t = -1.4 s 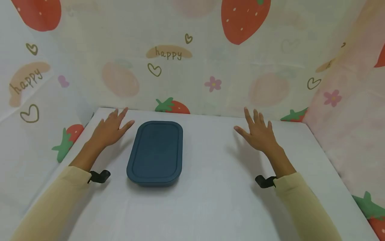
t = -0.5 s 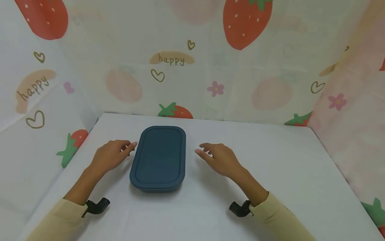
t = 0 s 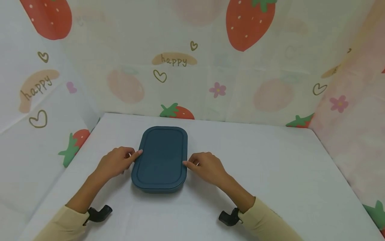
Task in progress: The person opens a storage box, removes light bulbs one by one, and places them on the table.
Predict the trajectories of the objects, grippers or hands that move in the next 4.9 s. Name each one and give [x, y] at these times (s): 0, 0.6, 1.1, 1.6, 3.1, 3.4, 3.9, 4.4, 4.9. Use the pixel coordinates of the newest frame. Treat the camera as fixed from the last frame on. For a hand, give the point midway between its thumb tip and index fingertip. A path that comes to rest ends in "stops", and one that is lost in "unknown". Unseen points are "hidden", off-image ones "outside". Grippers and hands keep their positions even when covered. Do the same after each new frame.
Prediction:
dark blue box lid: [161, 157] [160, 156] [160, 156] [160, 154] [190, 176] [196, 183] [206, 196] [212, 204] [208, 209]
left hand: [141, 154] [142, 156] [142, 155] [141, 154] [163, 176] [168, 183] [178, 197] [183, 206] [180, 210]
right hand: [184, 162] [183, 164] [183, 164] [183, 163] [214, 187] [220, 194] [230, 208] [235, 217] [231, 217]

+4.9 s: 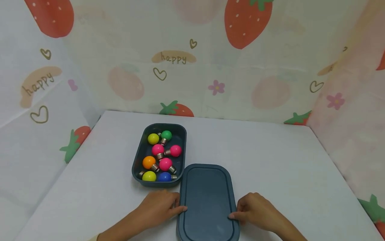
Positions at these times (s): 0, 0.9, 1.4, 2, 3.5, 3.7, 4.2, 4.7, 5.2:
left hand: [180, 205] [176, 207] [178, 208] [164, 177] [145, 138] unknown
right hand: [229, 211] [225, 212] [226, 197] [215, 178] [173, 147] [168, 146] [160, 145] [157, 147] [156, 148]

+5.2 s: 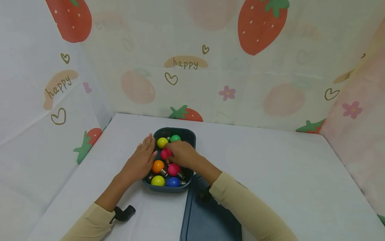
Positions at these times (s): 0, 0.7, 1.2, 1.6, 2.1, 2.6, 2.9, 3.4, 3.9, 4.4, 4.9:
pink light bulb: [167, 155] [167, 157] [169, 154] [177, 152] [193, 147] [201, 144] [207, 141] [212, 142] [213, 147] stops
right hand: [165, 152] [164, 152] [166, 149] [174, 147] [190, 143] [199, 140] [204, 137] [209, 138] [211, 141] stops

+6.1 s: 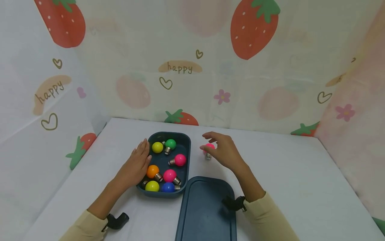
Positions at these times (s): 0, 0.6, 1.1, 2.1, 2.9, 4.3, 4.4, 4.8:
orange light bulb: [154, 173] [154, 173] [154, 173] [154, 173] [153, 172] [163, 159] [165, 158] [177, 152]
right hand: [199, 141] [186, 150] [174, 160] [157, 164] [153, 167] [162, 155] [164, 153] [176, 148]

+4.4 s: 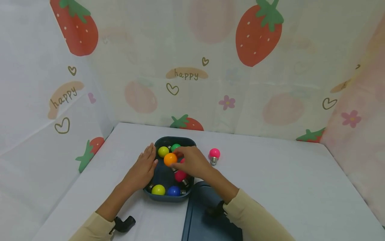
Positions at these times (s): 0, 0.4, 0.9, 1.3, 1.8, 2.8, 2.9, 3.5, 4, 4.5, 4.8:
orange light bulb: [171, 161] [183, 155] [200, 151] [212, 149] [221, 148] [227, 152] [227, 153] stops
right hand: [171, 157] [182, 152] [198, 148] [209, 147] [217, 145] [224, 150] stops

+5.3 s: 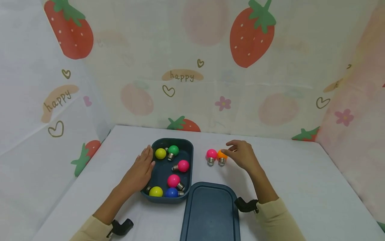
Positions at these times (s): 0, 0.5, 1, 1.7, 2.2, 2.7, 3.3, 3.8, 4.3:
yellow light bulb: [155, 191] [155, 191] [155, 191] [155, 191] [155, 191] [155, 191] [154, 192] [158, 188] [166, 181]
right hand: [219, 146] [208, 150] [195, 156] [175, 169] [162, 176] [157, 181] [155, 186] [157, 184] [166, 177]

